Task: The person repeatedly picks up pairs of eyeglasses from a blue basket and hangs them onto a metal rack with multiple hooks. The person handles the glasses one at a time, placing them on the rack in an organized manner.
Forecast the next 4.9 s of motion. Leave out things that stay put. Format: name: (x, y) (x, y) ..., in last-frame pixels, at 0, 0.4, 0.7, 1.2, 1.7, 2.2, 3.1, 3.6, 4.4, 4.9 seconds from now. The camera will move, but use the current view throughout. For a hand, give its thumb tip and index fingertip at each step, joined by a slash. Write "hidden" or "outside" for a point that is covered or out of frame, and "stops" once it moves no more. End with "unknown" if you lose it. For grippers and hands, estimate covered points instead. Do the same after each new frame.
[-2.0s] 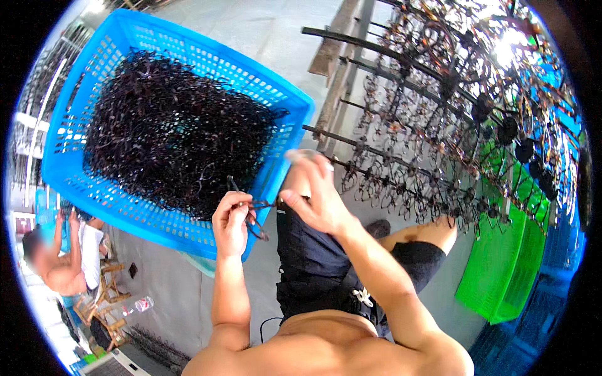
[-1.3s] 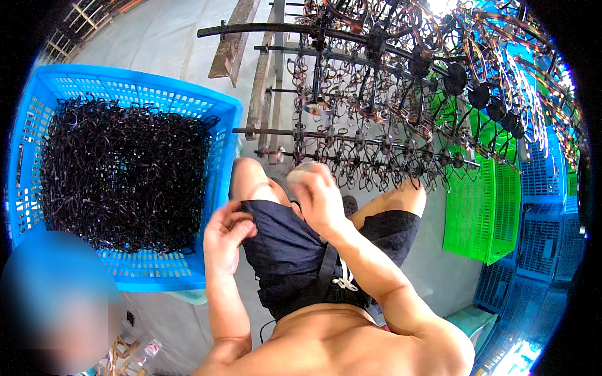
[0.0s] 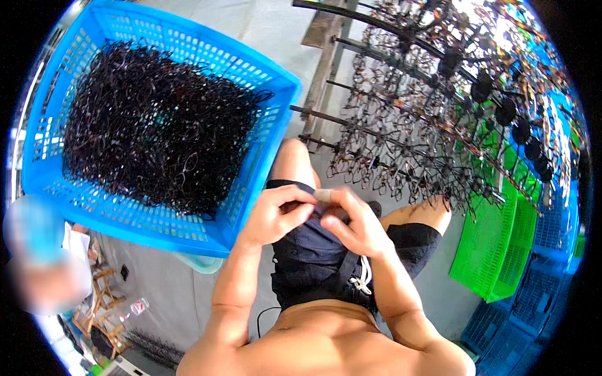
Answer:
dark eyeglass frame: (311, 204) (397, 167) (390, 155) (388, 152) hidden hidden hidden hidden hidden hidden
dark eyeglass frame: hidden hidden (232, 162) (247, 174) (247, 175) (241, 199) (417, 155) (414, 155) hidden hidden
tortoiseshell eyeglass frame: hidden hidden hidden hidden hidden hidden (217, 177) (243, 167) (302, 214) (370, 229)
tortoiseshell eyeglass frame: hidden hidden hidden hidden hidden hidden hidden hidden (291, 199) (345, 227)
left hand: (308, 203)/(312, 198) (238, 162)/(233, 161) (234, 171)/(231, 165) (243, 184)/(246, 176) (248, 197)/(251, 189) (230, 183)/(227, 175) (209, 180)/(207, 165) (239, 168)/(234, 168) (274, 198)/(289, 187) (346, 221)/(347, 220)
right hand: (333, 210)/(335, 190) (403, 164)/(403, 161) (398, 147)/(398, 148) (398, 139)/(401, 140) (256, 188)/(259, 177) (261, 204)/(259, 196) (424, 159)/(423, 157) (422, 152)/(421, 154) (334, 217)/(323, 204) (389, 231)/(392, 214)

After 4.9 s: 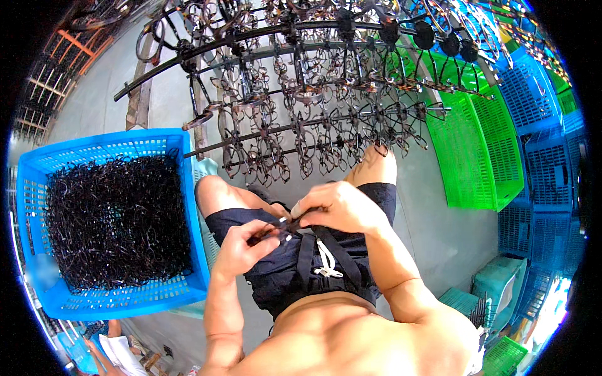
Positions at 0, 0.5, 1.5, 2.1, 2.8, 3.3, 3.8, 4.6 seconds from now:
tortoiseshell eyeglass frame: (290, 226) (344, 154) (352, 135) (378, 133) (367, 126) hidden hidden hidden
tortoiseshell eyeglass frame: (269, 234) (294, 205) (283, 196) (312, 200) (316, 194) (396, 157) (404, 127) hidden
left hand: (264, 229)/(270, 226) (286, 197)/(299, 193) (275, 185)/(287, 182) (302, 186)/(319, 183) (310, 184)/(318, 175) (230, 177)/(236, 165) (178, 209)/(178, 215) (154, 219)/(151, 213)
right hand: (308, 219)/(301, 202) (345, 151)/(344, 145) (341, 129)/(351, 122) (377, 131)/(378, 130) (373, 113)/(374, 114) (395, 151)/(395, 148) (405, 120)/(404, 120) (303, 170)/(307, 152)

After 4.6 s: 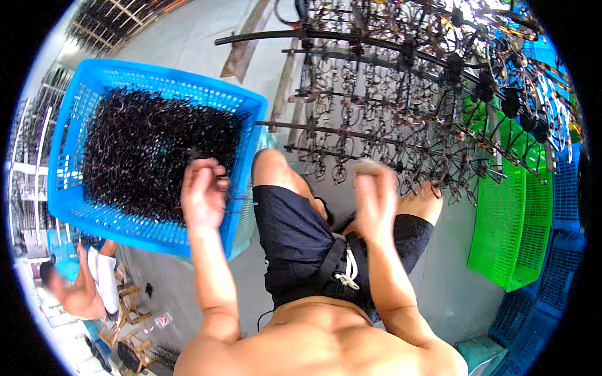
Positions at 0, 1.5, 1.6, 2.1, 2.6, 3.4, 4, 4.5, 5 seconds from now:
tortoiseshell eyeglass frame: (202, 164) (475, 193) (475, 186) (481, 167) (488, 167) hidden hidden hidden hidden
tortoiseshell eyeglass frame: (222, 184) (362, 212) (367, 210) (376, 210) (413, 208) (288, 143) (280, 138) hidden hidden
black hanging rod with large hook hubs: (406, 52) (406, 52) (406, 52) (406, 52) (406, 52) (406, 52) (406, 52) (435, 70) (432, 78)
black hanging rod with hooks: (386, 139) (386, 139) (386, 139) (386, 139) (386, 139) (393, 142) (401, 143) (382, 138) (382, 138)
left hand: (205, 171)/(204, 164) (363, 217)/(364, 203) (368, 223)/(372, 192) (378, 207)/(383, 200) (411, 205)/(409, 196) (285, 125)/(291, 127) (261, 121)/(265, 123) (236, 57)/(236, 38) (241, 53)/(242, 44)
right hand: (366, 179)/(375, 164) (474, 192)/(473, 189) (485, 183)/(483, 182) (482, 162)/(480, 165) (482, 165)/(484, 167) (495, 174)/(493, 174) (500, 173)/(498, 173) (539, 138)/(544, 131) (542, 153)/(543, 142)

